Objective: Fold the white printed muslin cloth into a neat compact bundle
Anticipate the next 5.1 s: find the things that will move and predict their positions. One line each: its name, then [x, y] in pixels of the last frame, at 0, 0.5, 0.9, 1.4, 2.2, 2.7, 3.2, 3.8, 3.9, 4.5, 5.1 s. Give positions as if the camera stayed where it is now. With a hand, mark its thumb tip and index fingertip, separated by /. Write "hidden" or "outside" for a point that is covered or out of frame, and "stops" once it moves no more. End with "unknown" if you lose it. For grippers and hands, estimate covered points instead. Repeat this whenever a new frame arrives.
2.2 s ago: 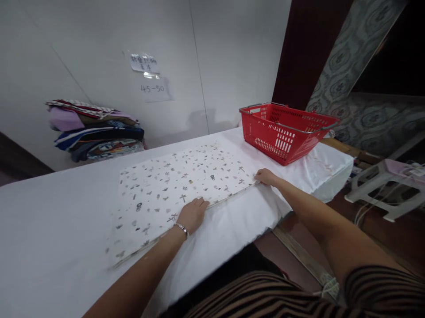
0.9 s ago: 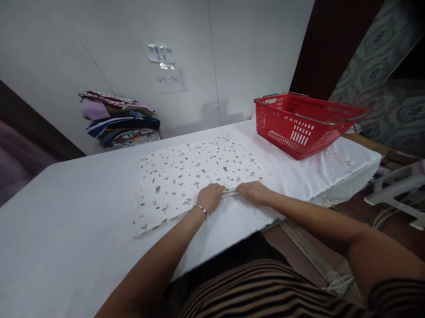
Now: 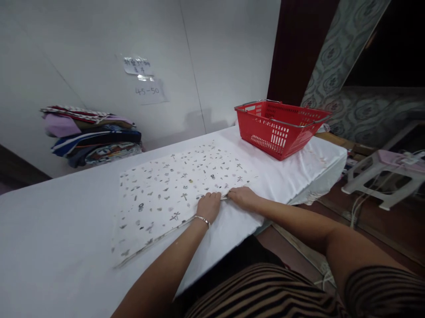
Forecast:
left hand: [217, 200]/[219, 198] [219, 201]/[221, 201] [226, 197]/[230, 194] [227, 196]/[231, 192] [231, 193]/[235, 191] [231, 194]/[234, 192] [230, 195]/[238, 188] [230, 196]/[235, 193] [230, 197]/[236, 194] [235, 199]/[237, 198] [185, 227]/[190, 220]
right hand: [231, 198]/[230, 199] [244, 192]/[244, 193] [247, 188]/[246, 189] [257, 182]/[255, 183] [266, 177]/[262, 177] [257, 177]/[260, 179] [260, 177]/[261, 179] [260, 175]/[260, 177] [260, 176]/[260, 177] [250, 183]/[247, 178] [246, 194]/[241, 185]

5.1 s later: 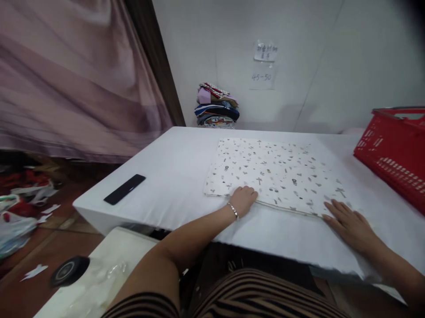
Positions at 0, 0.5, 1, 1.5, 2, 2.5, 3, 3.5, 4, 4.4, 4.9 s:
white printed muslin cloth: [269, 170] [270, 168] [262, 166] [261, 165] stops
left hand: [251, 199]/[256, 198] [201, 197]/[199, 197] [208, 196]/[206, 197] [203, 193]/[205, 195] [203, 191]/[206, 193] [209, 195]/[207, 198] [204, 190]/[200, 192] stops
right hand: [326, 217]/[322, 204] [253, 198]/[249, 195] [212, 192]/[211, 193] [211, 190]/[211, 194] [208, 194]/[207, 193] [213, 183]/[211, 184] [210, 187]/[209, 189] [206, 185]/[205, 186] [206, 189]/[205, 192] [206, 189]/[203, 192] [204, 190]/[201, 193]

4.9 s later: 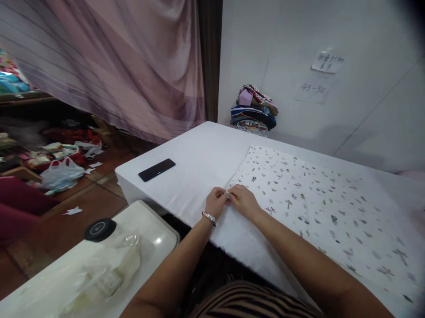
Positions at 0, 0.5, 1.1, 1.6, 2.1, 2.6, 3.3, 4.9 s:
white printed muslin cloth: [299, 187] [300, 190] [303, 191] [301, 190] [300, 189] [301, 190] [295, 183] [290, 180]
right hand: [230, 195]/[226, 197] [241, 202]/[233, 197] [246, 204]/[239, 206] [241, 203]/[237, 204] [240, 204]/[235, 206] [260, 224]/[253, 210] [238, 188]/[235, 178] [247, 151]/[251, 148]

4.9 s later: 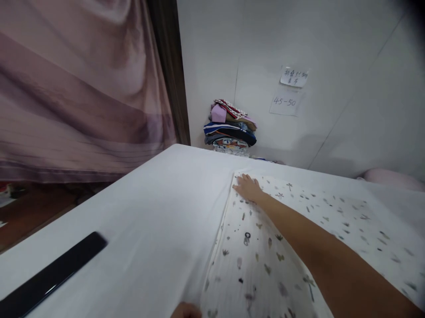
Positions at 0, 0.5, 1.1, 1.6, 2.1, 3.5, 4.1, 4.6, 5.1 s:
white printed muslin cloth: [299, 225] [312, 247] [342, 272] [346, 279] [345, 274] [342, 274] [337, 270] stops
right hand: [234, 187]/[237, 178] [292, 265]/[284, 237] outside/[337, 304] outside outside outside outside stops

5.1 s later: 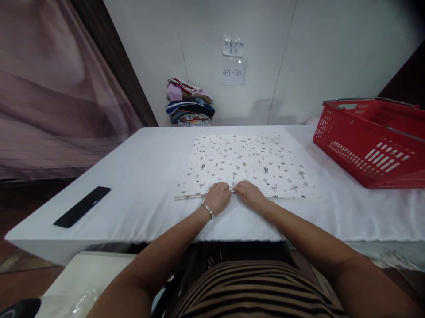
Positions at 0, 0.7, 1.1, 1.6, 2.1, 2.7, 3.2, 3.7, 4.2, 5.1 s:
left hand: [230, 195]/[229, 197] [229, 195]/[231, 187] [226, 192]/[228, 192] [229, 194]/[229, 195] [229, 196]/[228, 200] [229, 196]/[228, 198] [221, 196]/[224, 194] [231, 195]/[232, 194] stops
right hand: [236, 192]/[232, 192] [236, 192]/[232, 192] [237, 192]/[233, 191] [238, 190]/[234, 189] [236, 190]/[234, 190] [237, 197]/[233, 194] [237, 195]/[232, 194] [237, 195]/[235, 192] [272, 195]/[266, 189] [310, 193]/[306, 194]

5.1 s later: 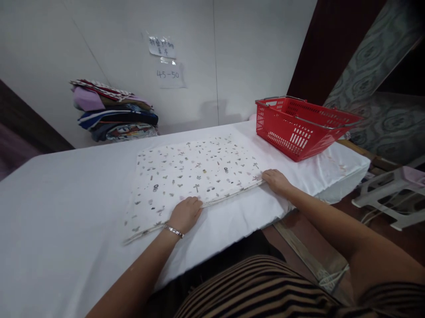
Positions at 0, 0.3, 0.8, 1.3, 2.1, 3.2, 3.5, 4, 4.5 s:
left hand: [201, 208]/[202, 209] [201, 209]/[207, 205] [205, 212]/[208, 210] [201, 214]/[201, 208] [145, 238]/[153, 232] [125, 224]/[125, 226] [135, 207]/[130, 215] [128, 207]/[127, 212] [130, 199]/[127, 205]
right hand: [265, 179]/[263, 181] [267, 177]/[265, 179] [265, 185]/[253, 181] [207, 209]/[205, 210] [208, 211]/[202, 213] [211, 212]/[197, 214] [210, 212]/[197, 214] [209, 214]/[196, 215] [205, 215]/[196, 216]

